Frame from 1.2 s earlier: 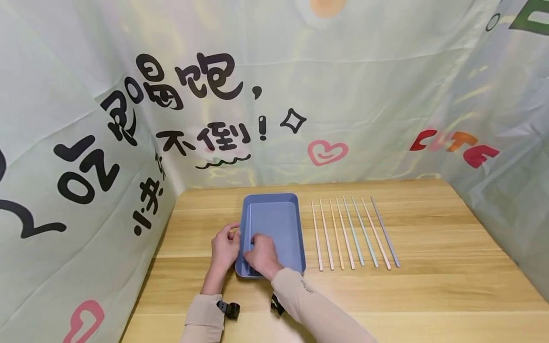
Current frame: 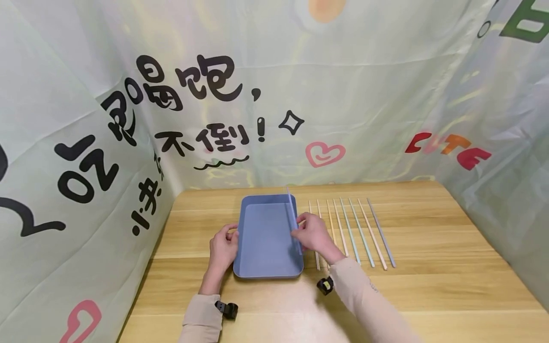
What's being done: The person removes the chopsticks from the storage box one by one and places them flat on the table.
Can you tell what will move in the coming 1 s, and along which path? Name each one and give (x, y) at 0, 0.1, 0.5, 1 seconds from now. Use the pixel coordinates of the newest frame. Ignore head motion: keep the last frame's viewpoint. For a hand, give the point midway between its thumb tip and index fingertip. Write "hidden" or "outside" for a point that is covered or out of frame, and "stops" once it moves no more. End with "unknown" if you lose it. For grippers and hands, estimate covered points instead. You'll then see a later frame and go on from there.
lavender-blue chopstick: (295, 225) (303, 225) (334, 227) (375, 231)
right hand: (299, 230) (307, 230) (340, 232) (384, 238)

